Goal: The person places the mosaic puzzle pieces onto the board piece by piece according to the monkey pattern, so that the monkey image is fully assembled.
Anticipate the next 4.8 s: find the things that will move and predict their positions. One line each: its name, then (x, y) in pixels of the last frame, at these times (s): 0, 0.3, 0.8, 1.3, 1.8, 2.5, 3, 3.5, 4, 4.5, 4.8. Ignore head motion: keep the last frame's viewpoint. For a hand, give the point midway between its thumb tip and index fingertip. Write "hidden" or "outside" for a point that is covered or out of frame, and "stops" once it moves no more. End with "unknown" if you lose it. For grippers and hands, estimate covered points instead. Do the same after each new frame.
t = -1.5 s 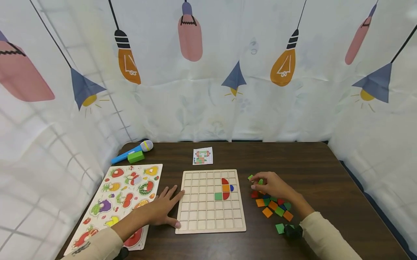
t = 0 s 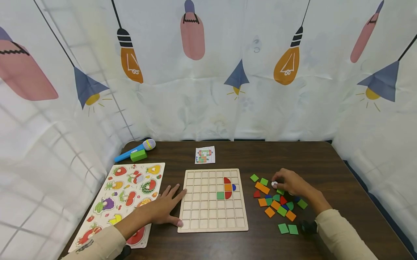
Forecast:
round white eye piece: (274, 185) (275, 185) (277, 182) (276, 182) (261, 182) (231, 186) (222, 186) stops
right hand: (268, 187) (267, 186) (269, 183) (269, 185) (252, 185) (224, 190) (215, 189) (212, 190) (214, 191) (221, 185) (242, 180)

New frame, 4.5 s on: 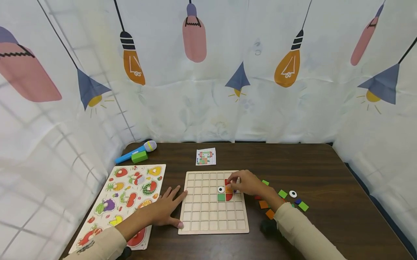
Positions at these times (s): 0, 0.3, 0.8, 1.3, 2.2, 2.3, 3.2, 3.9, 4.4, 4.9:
light green square tile: (282, 194) (282, 194) (282, 194) (283, 193) (277, 186) (274, 185) (239, 182) (225, 181) (220, 182) (220, 182)
right hand: (222, 187) (243, 182) (271, 190) (277, 195) (269, 188) (266, 187) (230, 184) (218, 182) (213, 184) (215, 183)

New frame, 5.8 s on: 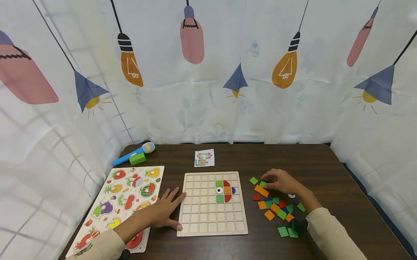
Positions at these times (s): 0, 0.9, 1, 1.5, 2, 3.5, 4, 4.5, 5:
light green square tile: (263, 185) (263, 184) (262, 183) (263, 183) (258, 181) (216, 182) (212, 183) stops
right hand: (257, 184) (258, 185) (258, 185) (257, 186) (251, 183) (210, 184) (205, 186) (215, 181) (241, 179)

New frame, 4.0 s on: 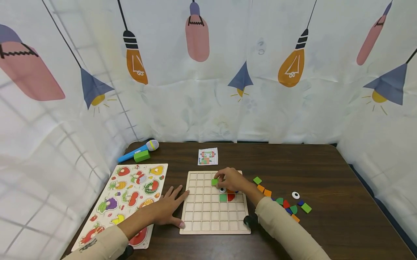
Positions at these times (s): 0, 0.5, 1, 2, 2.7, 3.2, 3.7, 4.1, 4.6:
light green square tile: (257, 181) (257, 181) (257, 180) (257, 180) (257, 180) (251, 176) (234, 175) (225, 175) (215, 178)
right hand: (208, 185) (218, 180) (244, 178) (251, 182) (251, 182) (243, 178) (225, 178) (217, 177) (207, 180)

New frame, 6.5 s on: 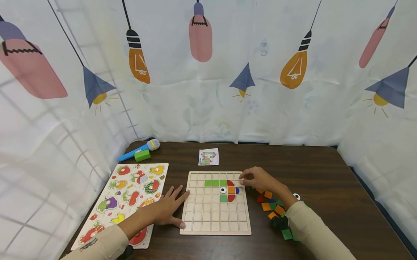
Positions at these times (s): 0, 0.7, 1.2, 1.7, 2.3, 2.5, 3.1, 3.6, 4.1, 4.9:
red quarter-circle tile: (260, 199) (260, 199) (260, 197) (258, 194) (243, 188) (237, 187) (219, 184) (207, 181) (201, 182) (200, 183)
right hand: (234, 183) (252, 201) (251, 201) (250, 200) (234, 193) (227, 192) (211, 187) (199, 183) (194, 184) (195, 183)

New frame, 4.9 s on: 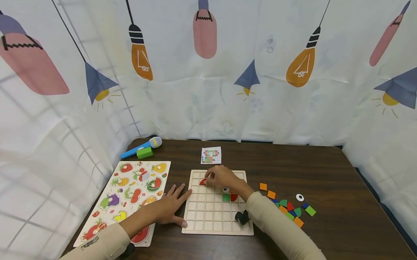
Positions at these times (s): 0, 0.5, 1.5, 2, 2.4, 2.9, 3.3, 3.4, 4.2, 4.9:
orange square tile: hidden hidden (263, 187) (263, 185) (264, 185) (258, 183) (244, 184) (240, 185) (213, 186) (204, 188)
right hand: (198, 182) (215, 178) (258, 187) (256, 186) (256, 187) (249, 185) (235, 187) (230, 188) (203, 189) (196, 192)

